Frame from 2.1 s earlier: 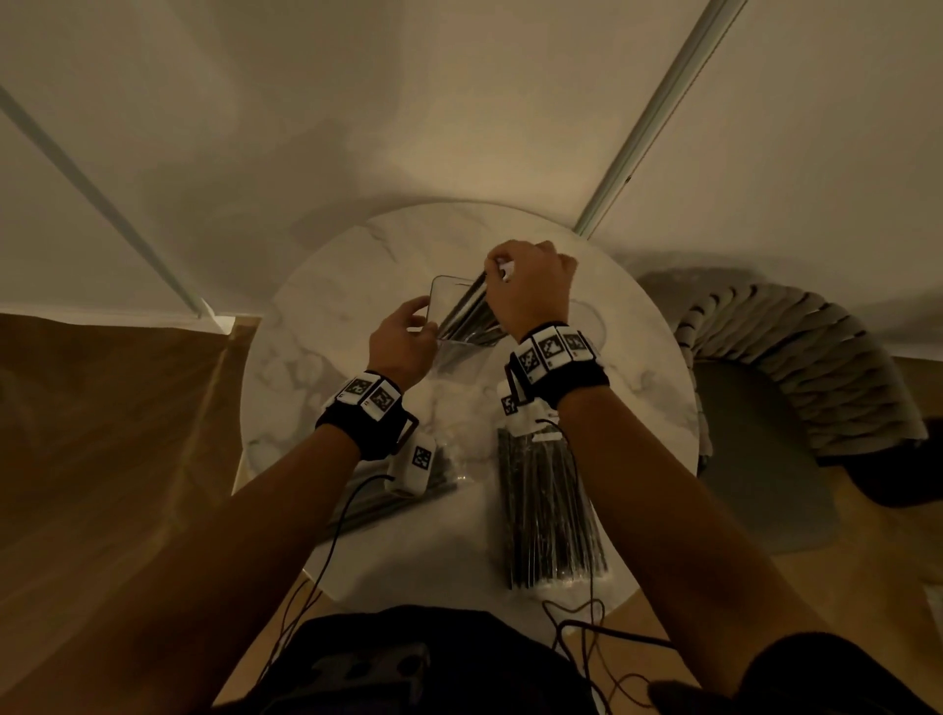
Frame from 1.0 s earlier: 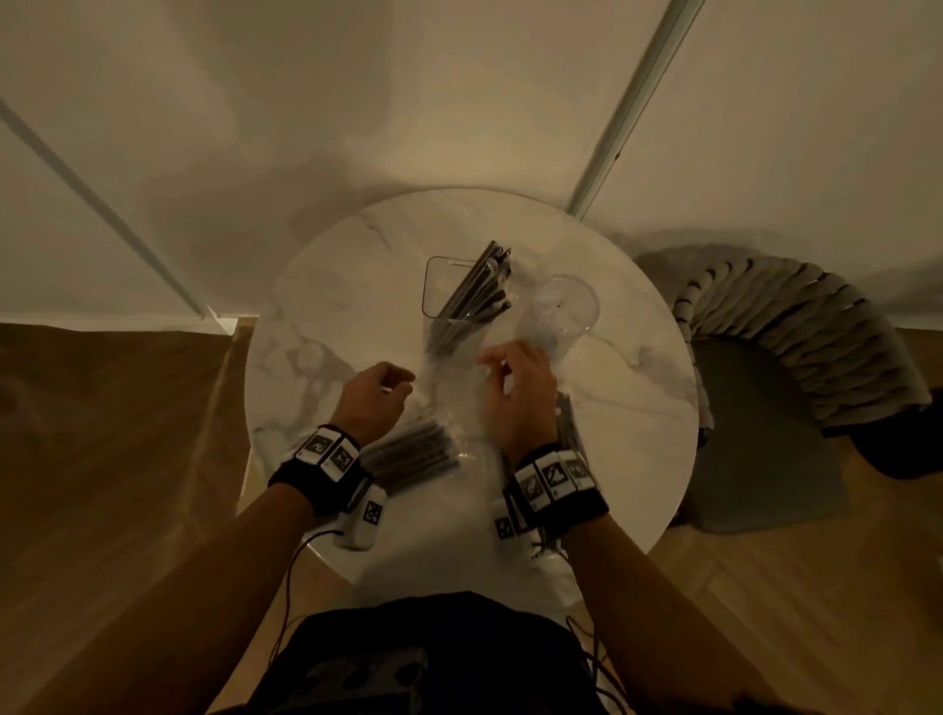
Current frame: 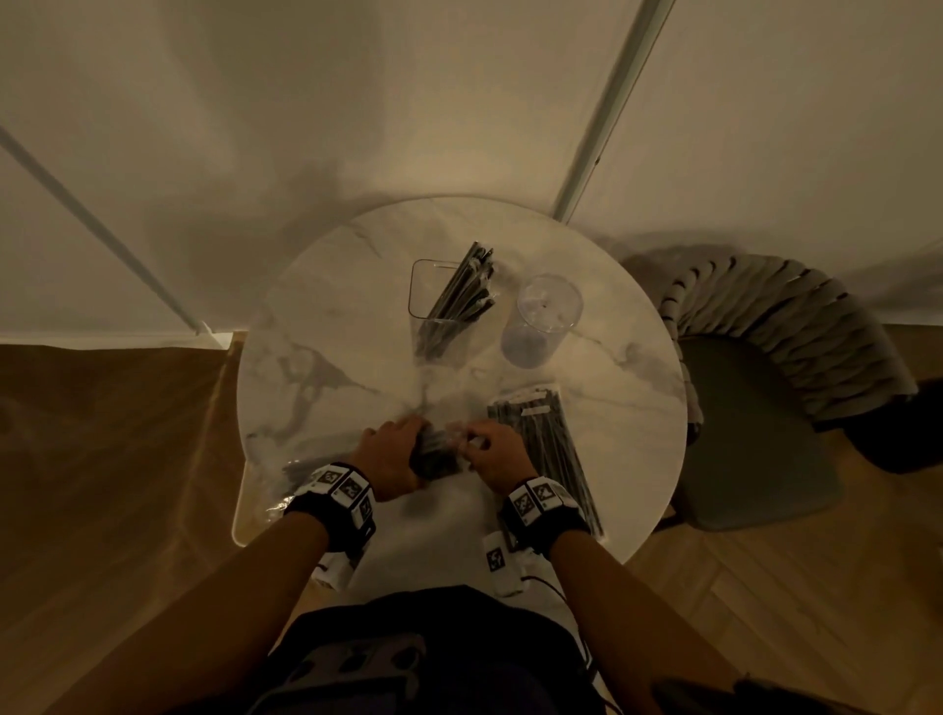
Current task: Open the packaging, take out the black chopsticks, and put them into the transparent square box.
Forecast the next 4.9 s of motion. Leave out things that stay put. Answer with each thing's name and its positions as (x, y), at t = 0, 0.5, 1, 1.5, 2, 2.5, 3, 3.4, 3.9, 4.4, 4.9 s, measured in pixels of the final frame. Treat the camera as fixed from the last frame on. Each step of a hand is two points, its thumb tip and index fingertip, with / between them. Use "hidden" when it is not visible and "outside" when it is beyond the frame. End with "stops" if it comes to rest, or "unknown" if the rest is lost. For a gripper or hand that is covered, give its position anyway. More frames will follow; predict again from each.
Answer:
opened clear plastic pack of black chopsticks: (354, 464) (351, 464) (348, 462) (347, 460) (350, 456) (352, 454) (349, 456) (347, 451) (339, 451) (316, 466) (337, 455)
bunch of black chopsticks: hidden hidden hidden (412, 448) (415, 445) (417, 446) (416, 446) (424, 442) (439, 434) (466, 433) (576, 385)
left hand: (436, 479)/(430, 429) (443, 466)/(431, 426) (435, 463)/(434, 442) (437, 460)/(437, 431) (434, 455)/(436, 433) (433, 460)/(435, 433) (437, 461)/(437, 435) (441, 458)/(435, 429) (452, 427)/(430, 435) (443, 418)/(440, 423) (455, 390)/(463, 390)
right hand: (450, 439)/(450, 435) (471, 432)/(468, 426) (459, 442)/(456, 433) (459, 438)/(458, 432) (476, 433)/(477, 424) (472, 440)/(474, 434) (459, 442)/(460, 431) (485, 436)/(480, 417) (496, 427)/(493, 417) (526, 420)/(516, 409) (638, 376)/(628, 362)

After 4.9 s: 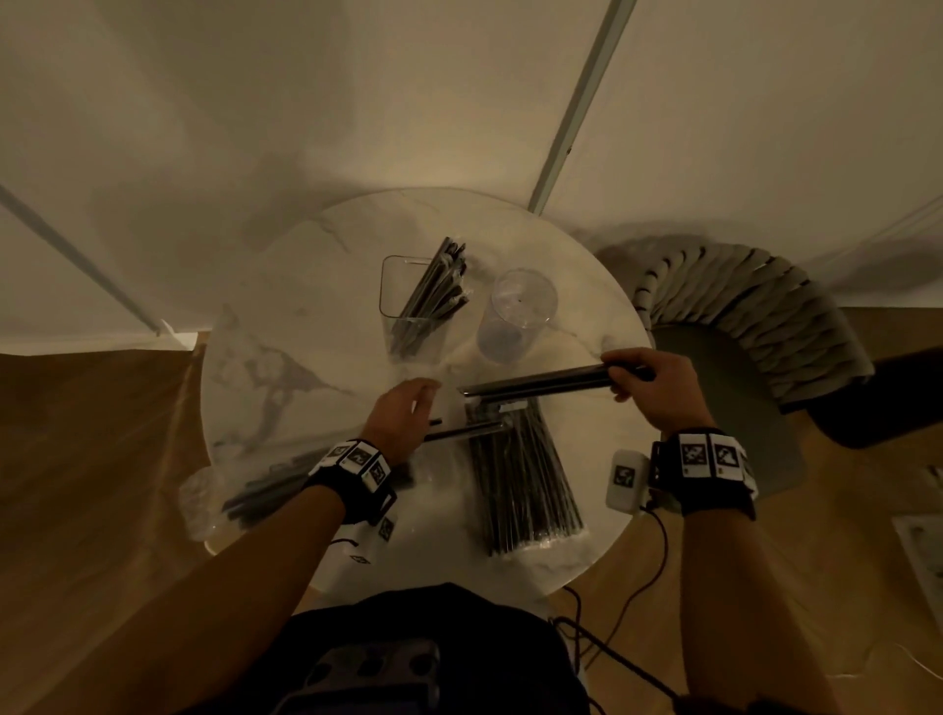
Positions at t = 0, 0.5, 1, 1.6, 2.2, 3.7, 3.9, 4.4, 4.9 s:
opened clear plastic pack of black chopsticks: (290, 479) (290, 479) (290, 479) (290, 479) (290, 479) (334, 478) (334, 475) (345, 470) (342, 469)
bunch of black chopsticks: (553, 382) (495, 365) (458, 338) (465, 228) (420, 279) hidden hidden hidden hidden
left hand: (430, 390)/(439, 390) (425, 363)/(442, 380) (393, 345)/(400, 360) (381, 284)/(371, 272) (382, 300)/(380, 274) (375, 450)/(371, 426) (376, 441)/(376, 427) (393, 433)/(394, 419) (400, 432)/(396, 414)
right hand: (614, 371)/(603, 357) (553, 341)/(550, 329) (515, 308)/(508, 299) (513, 180)/(502, 170) (441, 291)/(433, 276) (488, 433)/(486, 418) (471, 430)/(467, 425) (448, 427)/(447, 418) (461, 415)/(460, 403)

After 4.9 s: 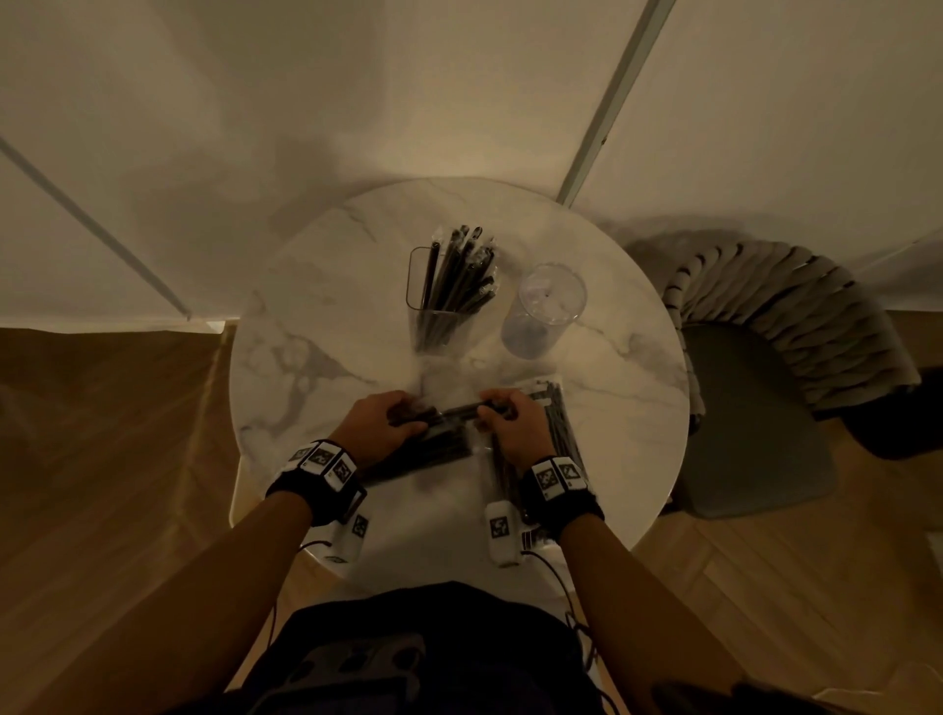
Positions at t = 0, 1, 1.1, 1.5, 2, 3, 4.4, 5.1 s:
opened clear plastic pack of black chopsticks: (368, 463) (367, 458) (368, 459) (371, 450) (376, 445) (371, 455) stops
bunch of black chopsticks: (427, 420) (426, 416) (427, 416) (423, 420) (423, 422) (439, 416) (451, 417) (558, 386)
right hand: (483, 410)/(483, 398) (482, 410)/(483, 395) (481, 410)/(484, 394) (466, 417)/(462, 401) (458, 419)/(456, 410) (494, 402)/(492, 392) (499, 417)/(501, 398) (612, 382)/(610, 367)

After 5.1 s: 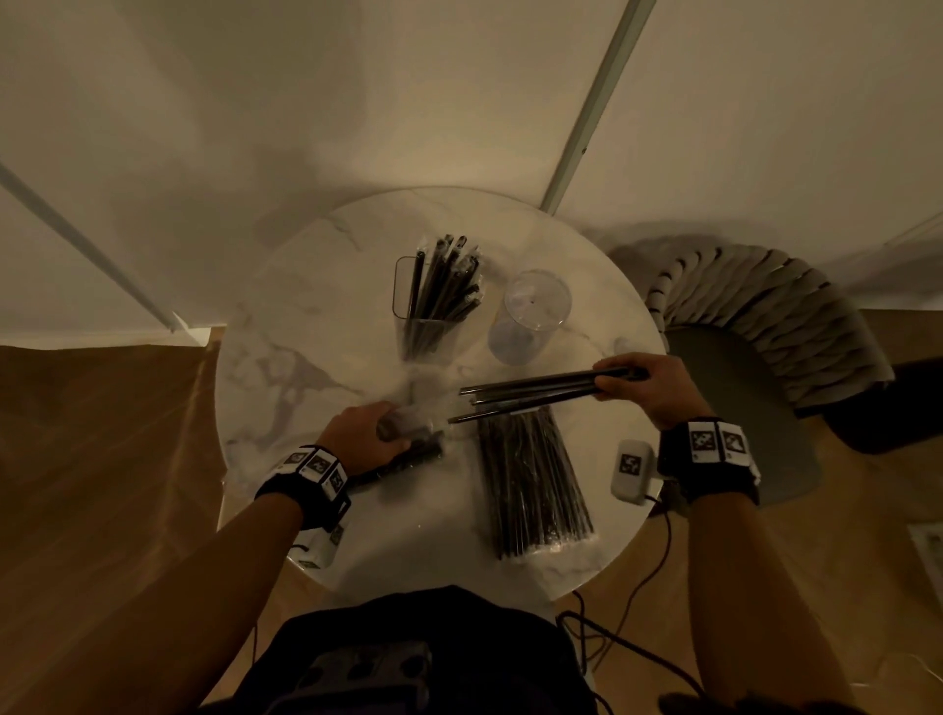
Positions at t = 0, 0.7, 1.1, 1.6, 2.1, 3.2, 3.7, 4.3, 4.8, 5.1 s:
bunch of black chopsticks: (545, 391) (500, 374) (470, 378) (468, 270) (479, 247) (426, 288) hidden hidden hidden hidden
left hand: (410, 442)/(399, 416) (398, 341)/(439, 369) (395, 368)/(411, 378) (376, 278)/(389, 282) (400, 296)/(385, 264) (398, 303)/(393, 266) (382, 342)/(383, 342) (412, 465)/(399, 420) (418, 467)/(409, 436) (416, 470)/(413, 437)
right hand: (598, 386)/(596, 371) (568, 372)/(565, 354) (513, 362)/(512, 356) (517, 244)/(513, 234) (515, 213)/(510, 206) (437, 279)/(431, 236) (488, 293)/(480, 282) (465, 445)/(444, 438) (446, 451)/(446, 434) (450, 448)/(452, 441)

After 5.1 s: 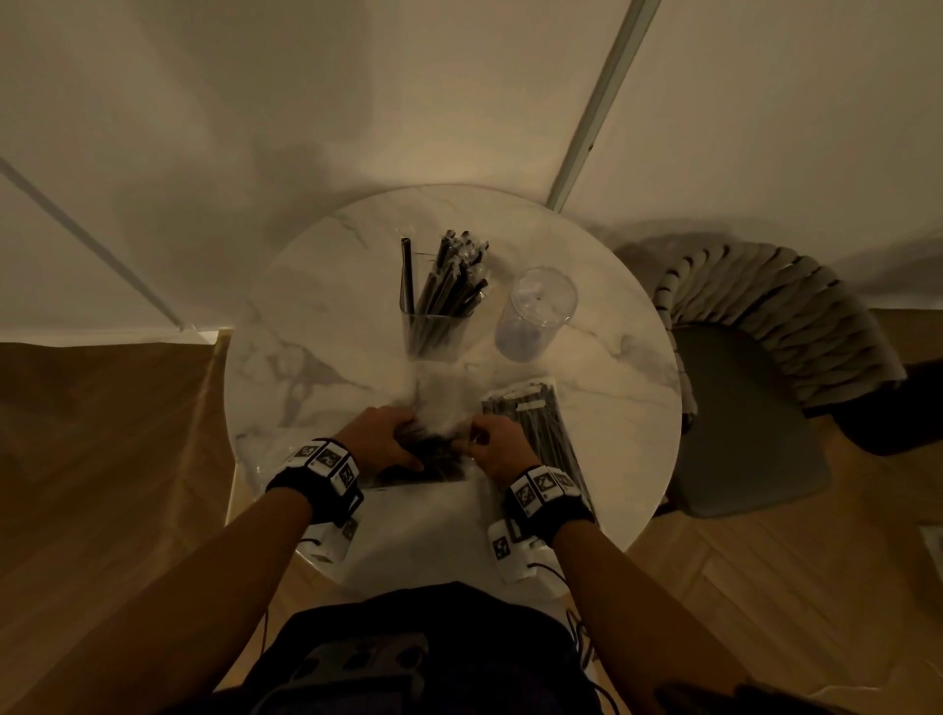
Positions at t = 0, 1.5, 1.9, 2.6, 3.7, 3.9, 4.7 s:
bunch of black chopsticks: (414, 442) (423, 436) (430, 437) (429, 437) (562, 412) (585, 390) (449, 382)
left hand: (422, 466)/(419, 433) (428, 455)/(418, 434) (430, 456)/(417, 440) (432, 456)/(408, 448) (438, 433)/(430, 421) (435, 422)/(435, 408) (386, 380)/(397, 385)
right hand: (456, 444)/(458, 437) (472, 436)/(470, 415) (488, 427)/(481, 410) (481, 418)/(477, 411) (615, 403)/(608, 392) (655, 383)/(649, 372) (496, 368)/(491, 347)

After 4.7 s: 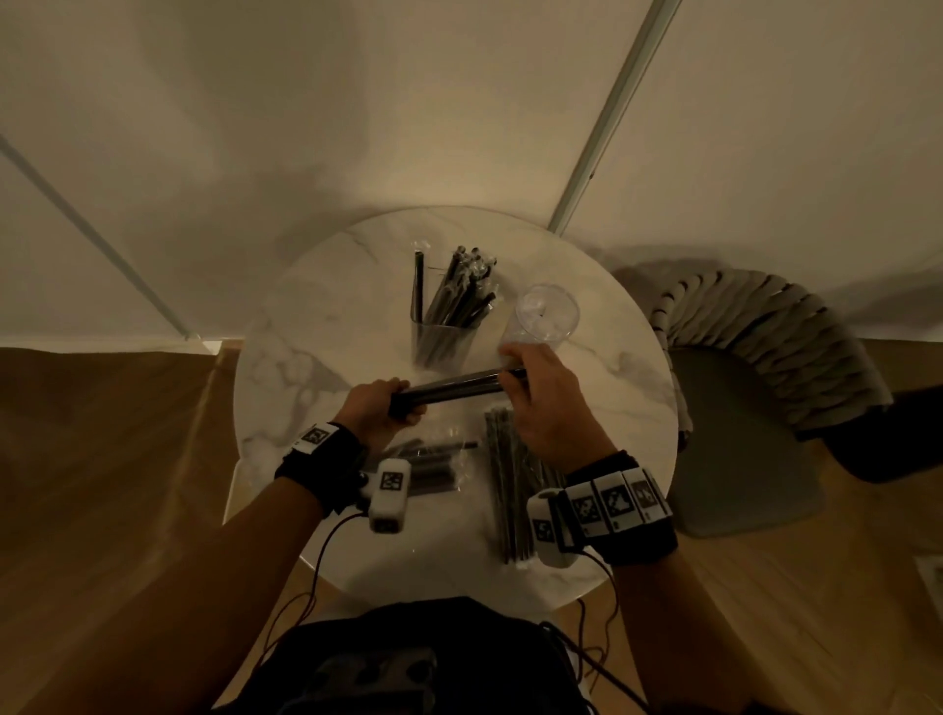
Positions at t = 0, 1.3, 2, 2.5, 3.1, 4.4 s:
bunch of black chopsticks: (458, 388) (450, 290) (446, 295) hidden hidden hidden
left hand: (395, 386)/(407, 391) (420, 312)/(421, 277) (421, 314)/(426, 283) (423, 309)/(422, 282) (424, 311)/(425, 282) (419, 462)/(401, 423)
right hand: (505, 374)/(499, 354) (471, 282)/(463, 272) (458, 293)/(445, 270) (447, 275)/(446, 277) (453, 274)/(449, 260) (481, 425)/(469, 420)

